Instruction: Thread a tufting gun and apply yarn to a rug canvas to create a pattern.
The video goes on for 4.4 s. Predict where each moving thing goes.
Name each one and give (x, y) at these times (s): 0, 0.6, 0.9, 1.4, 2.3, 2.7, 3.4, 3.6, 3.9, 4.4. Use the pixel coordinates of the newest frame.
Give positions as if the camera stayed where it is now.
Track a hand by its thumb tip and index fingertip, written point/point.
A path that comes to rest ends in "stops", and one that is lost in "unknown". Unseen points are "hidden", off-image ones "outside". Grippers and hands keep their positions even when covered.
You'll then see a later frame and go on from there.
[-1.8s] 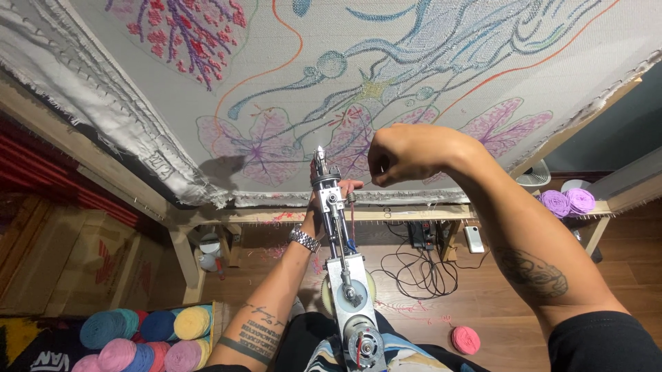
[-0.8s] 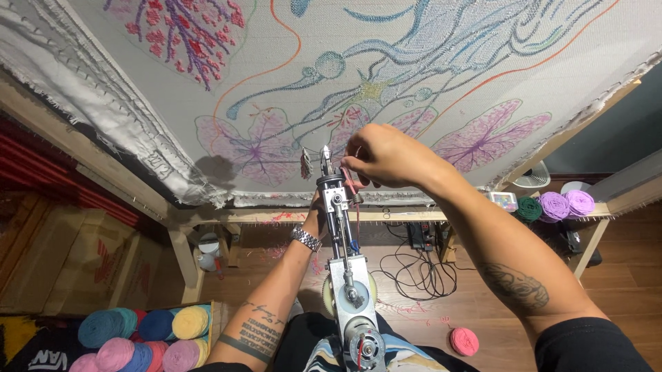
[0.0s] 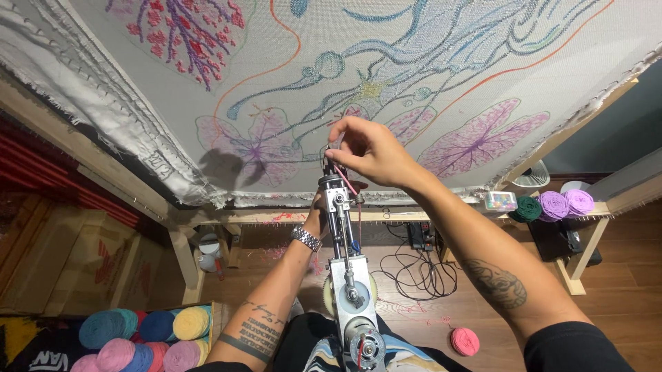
pink yarn strand: (346, 181) (340, 174) (343, 175) (354, 164) (348, 175) stops
left hand: (319, 218)/(315, 217) (368, 183)/(358, 184) (370, 184)/(359, 186) (356, 192)/(362, 176) (366, 195)/(371, 187) (369, 198)/(368, 190) (363, 191)/(364, 189) (365, 194)/(367, 184) (364, 193)/(365, 189) (364, 193)/(362, 193)
right hand: (333, 156)/(332, 140) (338, 160)/(321, 149) (338, 166)/(327, 158) (396, 180)/(395, 182) (383, 204)/(378, 202) (383, 199)/(378, 196) (405, 184)/(403, 176) (380, 205)/(375, 197) (375, 206)/(369, 201) (374, 211)/(371, 203)

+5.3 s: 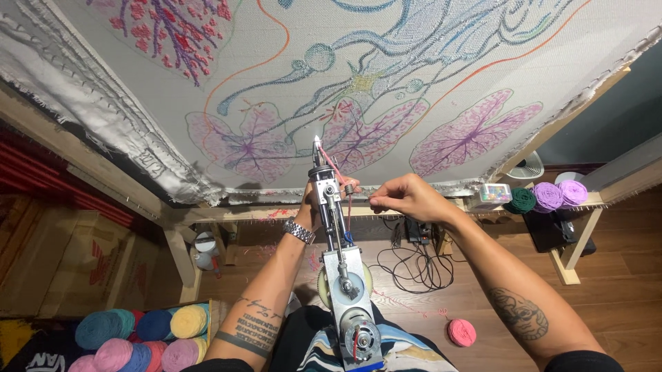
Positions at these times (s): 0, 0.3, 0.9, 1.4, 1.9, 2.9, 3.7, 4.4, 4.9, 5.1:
silver and blue tufting gun: (344, 262) (344, 263) (345, 262) (345, 262) (344, 264) (342, 259) (329, 262) (333, 261) (332, 242) (334, 243)
pink yarn strand: (333, 166) (332, 168) (335, 166) (335, 166) (334, 167) (331, 164) (311, 168) (312, 169) (337, 177) (337, 175)
wire threader with yarn tassel: (392, 225) hidden hidden hidden (394, 224) (409, 219) (409, 122) (405, 131) stops
left hand: (360, 184)/(355, 187) (356, 184)/(356, 187) (363, 186)/(352, 184) (362, 185)/(360, 185) (357, 185)/(358, 184) (346, 181)/(354, 170) (330, 188)/(332, 181) (313, 176)/(313, 178) (300, 182)/(296, 191) (297, 182)/(294, 193)
right hand: (376, 204)/(372, 205) (376, 206)/(370, 200) (363, 194)/(361, 194) (367, 190)/(365, 194) (373, 192)/(367, 186) (407, 138)/(402, 129) (438, 73)/(439, 68) (346, 205)/(336, 202) (377, 224)/(375, 225) (371, 230)/(370, 225)

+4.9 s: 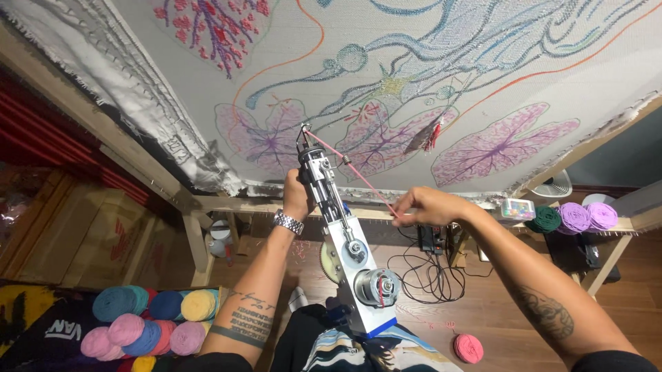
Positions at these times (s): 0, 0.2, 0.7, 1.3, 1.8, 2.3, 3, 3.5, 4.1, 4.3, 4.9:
silver and blue tufting gun: (348, 240) (350, 242) (377, 260) (381, 262) (378, 259) (378, 259) (379, 259) (379, 259) (386, 243) (392, 222) (377, 158)
pink yarn strand: (360, 176) (359, 174) (368, 169) (377, 174) (371, 172) (372, 171) (372, 171) (372, 171) (361, 154) (354, 138) (306, 102)
left hand: (322, 177)/(317, 186) (319, 178)/(315, 188) (331, 198)/(330, 204) (339, 202)/(335, 210) (335, 200)/(332, 204) (335, 200)/(333, 204) (334, 201)/(333, 205) (334, 201)/(333, 204) (333, 192)/(333, 198) (333, 176)/(338, 193) (315, 150)/(318, 155)
right hand: (397, 226)/(394, 227) (390, 231)/(389, 226) (388, 227)/(380, 229) (396, 222)/(395, 230) (394, 201)/(384, 213) (396, 198)/(388, 210) (402, 214)/(399, 229) (401, 217)/(400, 233) (375, 200)/(366, 181) (380, 183)/(368, 153) (476, 196)/(406, 177)

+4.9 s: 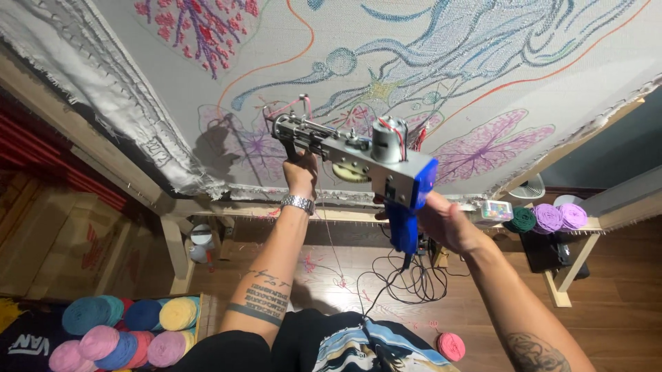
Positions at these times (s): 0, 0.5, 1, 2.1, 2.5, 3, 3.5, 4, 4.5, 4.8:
silver and blue tufting gun: (362, 162) (353, 158) (368, 157) (337, 157) (338, 151) (332, 148) (327, 138) (299, 113) (322, 112) (322, 104)
pink yarn strand: (291, 106) (274, 112) (293, 100) (307, 59) (317, 50) (314, 48) (317, 40) (321, 33) (336, 24) (331, 10)
left hand: (299, 154)/(303, 159) (287, 164)/(292, 164) (310, 144)/(308, 150) (294, 134)/(305, 121) (301, 128)/(313, 119) (298, 127)/(310, 118) (300, 117)/(313, 109) (309, 93)/(317, 88) (321, 94)/(323, 87) (319, 89)/(322, 83)
right hand: (459, 198)/(391, 181) (385, 186)/(386, 195) (374, 207)/(387, 193) (309, 218)/(321, 203) (296, 211)/(306, 193) (288, 208)/(299, 191) (273, 194)/(283, 176) (242, 143)/(241, 145) (257, 151)/(268, 149) (256, 147)/(265, 141)

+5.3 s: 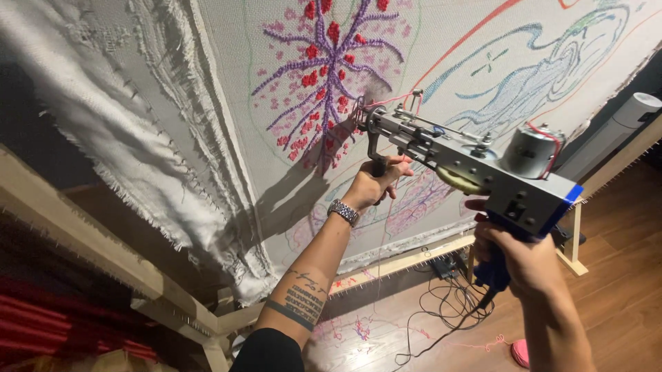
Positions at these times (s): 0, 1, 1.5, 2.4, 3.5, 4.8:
silver and blue tufting gun: (471, 167) (480, 180) (471, 172) (417, 158) (497, 170) (412, 158)
pink yarn strand: (394, 99) (402, 113) (402, 107) (376, 90) (412, 93) (376, 97)
left hand: (403, 168)/(406, 164) (414, 186)/(418, 189) (410, 177)/(414, 181) (382, 147)/(382, 143) (420, 175)/(424, 174) (386, 155)/(381, 153)
right hand: (488, 232)/(484, 216) (495, 246)/(487, 225) (487, 237)/(478, 218) (428, 209)/(426, 206) (514, 240)/(508, 213) (426, 215)/(431, 225)

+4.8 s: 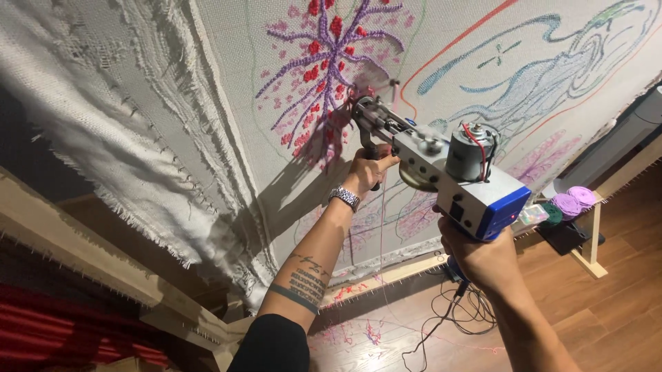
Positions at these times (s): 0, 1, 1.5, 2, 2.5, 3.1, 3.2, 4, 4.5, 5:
silver and blue tufting gun: (426, 162) (503, 179) (539, 175) (544, 183) (530, 186) (513, 191) (513, 193) (514, 200) stops
pink yarn strand: (391, 98) (416, 109) (459, 92) (463, 97) (448, 108) (426, 119) (423, 122) stops
left hand: (399, 157)/(393, 155) (428, 178)/(435, 179) (387, 137)/(368, 135) (357, 115)/(357, 114) (355, 120)/(358, 96) (428, 198)/(425, 171) (428, 199)/(427, 178) (429, 209)/(432, 205) (432, 200)/(436, 197) (437, 195)/(442, 196)
right hand: (440, 222)/(445, 232) (528, 245)/(527, 219) (559, 253)/(562, 226) (552, 248)/(549, 228) (546, 257)/(541, 239) (535, 260)/(531, 232) (540, 258)/(539, 243) (545, 268)/(526, 237) (540, 268)/(524, 242) (545, 267)/(533, 249)

